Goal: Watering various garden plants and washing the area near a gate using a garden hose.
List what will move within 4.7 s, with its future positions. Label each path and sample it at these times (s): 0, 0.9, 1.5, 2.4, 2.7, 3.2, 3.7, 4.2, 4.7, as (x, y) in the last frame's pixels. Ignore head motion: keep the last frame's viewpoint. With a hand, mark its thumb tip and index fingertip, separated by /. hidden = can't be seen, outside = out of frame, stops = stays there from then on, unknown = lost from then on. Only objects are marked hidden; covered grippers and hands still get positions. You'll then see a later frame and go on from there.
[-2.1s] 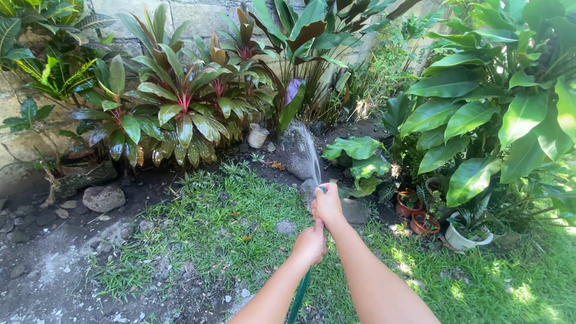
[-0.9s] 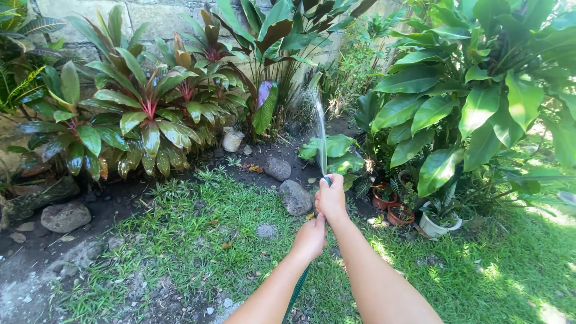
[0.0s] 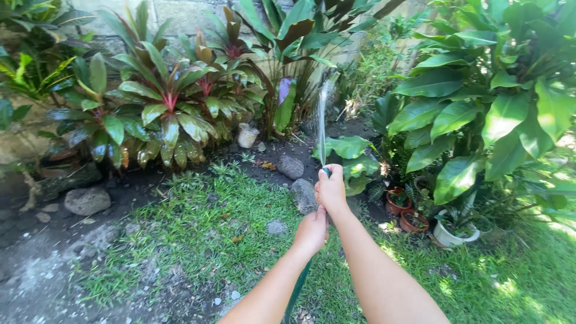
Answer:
green garden hose: (319, 230) (257, 240) (261, 247) (322, 288) (339, 292) (369, 288) (370, 286) (363, 281) (347, 266)
left hand: (322, 205)/(326, 227) (254, 213)/(265, 231) (256, 222)/(267, 242) (333, 257)/(331, 287) (352, 265)/(350, 293) (379, 264)/(378, 290) (379, 263)/(374, 287) (374, 258)/(371, 282) (356, 239)/(357, 267)
right hand: (320, 171)/(325, 169) (239, 180)/(243, 177) (244, 192)/(249, 188) (340, 222)/(345, 221) (361, 235)/(365, 234) (384, 236)/(387, 236) (386, 239)/(386, 239) (384, 234)/(386, 234) (362, 214)/(365, 214)

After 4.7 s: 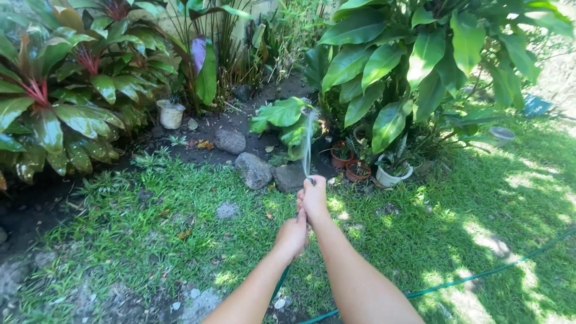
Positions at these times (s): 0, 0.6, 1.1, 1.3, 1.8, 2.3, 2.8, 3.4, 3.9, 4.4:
green garden hose: (299, 236) (298, 236) (313, 246) (315, 249) (326, 257) (335, 263) (336, 266) (335, 260) (339, 260) (353, 273)
left hand: (303, 208)/(308, 235) (302, 211)/(306, 235) (319, 221)/(320, 246) (322, 224)/(322, 249) (334, 234)/(332, 258) (344, 240)/(341, 264) (346, 244)/(341, 268) (344, 236)/(342, 262) (349, 236)/(348, 262) (365, 252)/(360, 278)
right hand: (306, 180)/(309, 179) (307, 182)/(310, 182) (326, 195)/(330, 195) (329, 198)/(332, 198) (345, 208)/(348, 208) (356, 216)/(358, 216) (358, 220)/(361, 221) (356, 208)/(358, 208) (360, 208)/(362, 208) (379, 226)/(382, 226)

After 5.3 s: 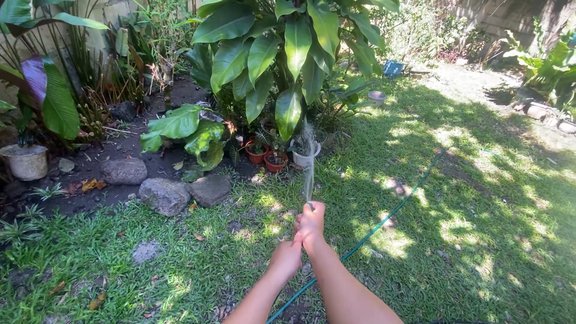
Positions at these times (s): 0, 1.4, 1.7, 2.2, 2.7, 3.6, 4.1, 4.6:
green garden hose: (295, 256) (251, 216) (256, 224) (265, 219) (257, 198) (233, 209) (227, 215) (218, 212)
left hand: (300, 234)/(300, 258) (248, 194)/(257, 218) (255, 200)/(263, 224) (266, 194)/(272, 218) (254, 171)/(264, 194) (226, 181)/(238, 204) (218, 188)/(232, 209) (207, 184)/(222, 205)
right hand: (306, 204)/(309, 203) (250, 161)/(253, 160) (259, 169)/(262, 169) (270, 162)/(273, 161) (251, 136)/(254, 133) (222, 148)/(226, 146) (208, 157)/(211, 154) (199, 151)/(203, 148)

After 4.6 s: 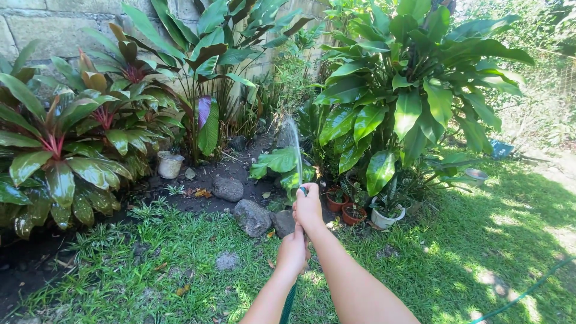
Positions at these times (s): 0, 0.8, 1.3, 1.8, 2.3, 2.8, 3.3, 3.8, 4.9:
green garden hose: (300, 250) (291, 243) (294, 234) (373, 200) (400, 202) (398, 202) (397, 206) (414, 212) (445, 256)
left hand: (298, 221)/(306, 244) (288, 215)/(298, 237) (291, 208)/(298, 231) (384, 167)/(384, 194) (409, 154)/(414, 182) (404, 156)/(412, 182) (408, 158)/(412, 186) (429, 170)/(429, 198) (461, 222)/(460, 247)
right hand: (298, 190)/(301, 188) (286, 182)/(290, 179) (292, 174)/(295, 172) (389, 138)/(394, 137) (399, 126)/(401, 124) (388, 133)/(392, 135) (403, 128)/(405, 125) (433, 134)/(438, 131) (463, 188)/(464, 187)

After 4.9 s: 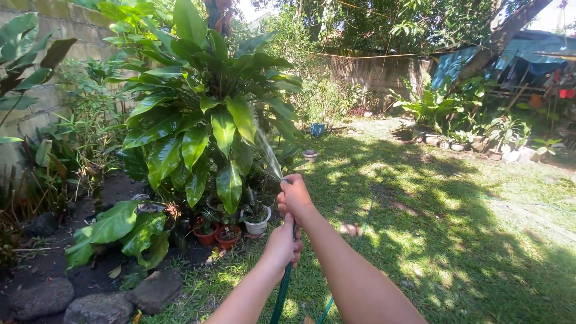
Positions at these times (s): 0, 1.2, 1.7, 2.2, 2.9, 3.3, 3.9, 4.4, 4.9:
green garden hose: (292, 248) (319, 262) (317, 255) (282, 250) (268, 282) (248, 301) outside outside outside
left hand: (289, 213)/(296, 235) (322, 232)/(326, 255) (315, 225)/(327, 244) (277, 219)/(289, 243) (265, 253)/(274, 274) (244, 271)/(254, 294) outside outside outside
right hand: (282, 182)/(283, 180) (320, 197)/(320, 197) (308, 186)/(310, 185) (266, 181)/(268, 178) (258, 221)/(259, 220) (239, 236)/(241, 234) (104, 317)/(104, 309) outside outside

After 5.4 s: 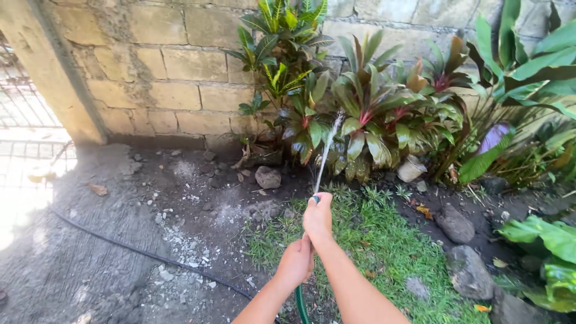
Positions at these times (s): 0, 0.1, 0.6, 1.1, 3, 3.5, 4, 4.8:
green garden hose: (301, 265) (292, 259) (259, 225) (233, 199) (49, 186) (103, 160) (65, 154) outside
left hand: (307, 233)/(312, 256) (297, 228)/(302, 251) (261, 200)/(265, 220) (233, 189)/(239, 203) unknown
right hand: (313, 196)/(317, 193) (301, 196)/(305, 195) (263, 174)/(266, 174) (232, 162)/(237, 160) (34, 160)/(41, 157) (98, 158)/(106, 158) (52, 127)/(58, 126) outside

